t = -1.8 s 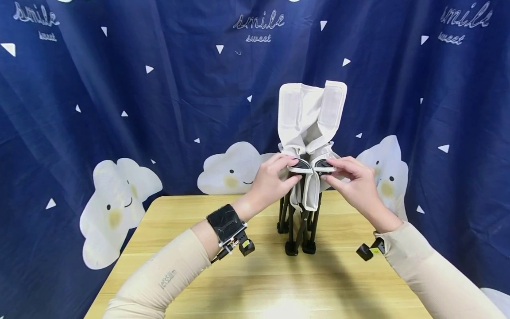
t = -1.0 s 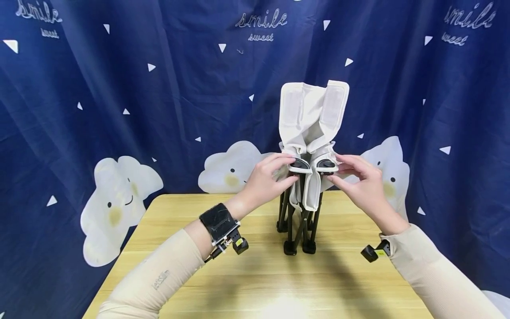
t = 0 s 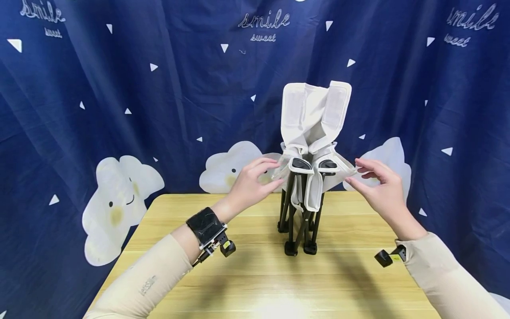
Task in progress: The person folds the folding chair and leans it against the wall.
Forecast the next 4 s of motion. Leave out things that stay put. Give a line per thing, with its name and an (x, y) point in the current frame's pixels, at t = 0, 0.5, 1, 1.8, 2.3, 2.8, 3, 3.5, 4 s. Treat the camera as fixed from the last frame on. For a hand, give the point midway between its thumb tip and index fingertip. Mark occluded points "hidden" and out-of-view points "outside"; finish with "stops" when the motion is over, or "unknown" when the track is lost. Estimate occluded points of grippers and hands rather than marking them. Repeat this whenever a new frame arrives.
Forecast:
left hand: (280, 174) (277, 179) (275, 185) (270, 198) (269, 206) (270, 216) (269, 220) (270, 227) (271, 231)
right hand: (352, 171) (356, 175) (359, 182) (355, 195) (352, 203) (348, 210) (346, 214) (342, 221) (335, 225)

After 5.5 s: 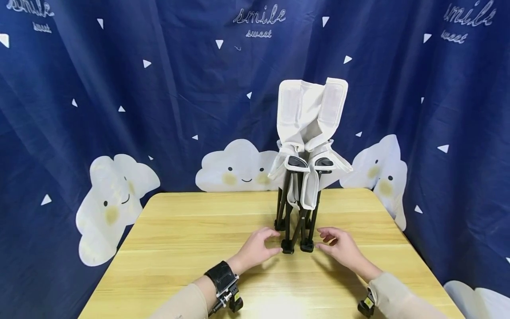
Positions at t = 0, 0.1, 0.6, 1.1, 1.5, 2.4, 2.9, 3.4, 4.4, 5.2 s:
white folding chair with black legs: (308, 162) (308, 162) (308, 162) (307, 163) (307, 162) (305, 161) (302, 158) (298, 155) (289, 150) (283, 147)
left hand: (280, 244) (281, 244) (286, 239) (289, 234) (290, 234) (290, 232) (288, 228) (285, 223) (278, 217) (274, 212)
right hand: (316, 240) (316, 241) (313, 240) (309, 235) (306, 234) (305, 228) (303, 223) (299, 219) (291, 212) (286, 208)

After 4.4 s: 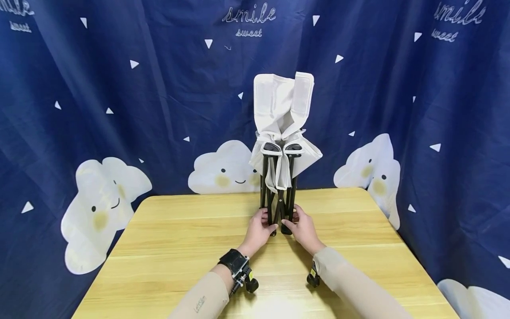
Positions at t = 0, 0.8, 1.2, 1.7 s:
white folding chair with black legs: (282, 151) (276, 147) (273, 145) hidden
right hand: (284, 214) (279, 210) (277, 207) unknown

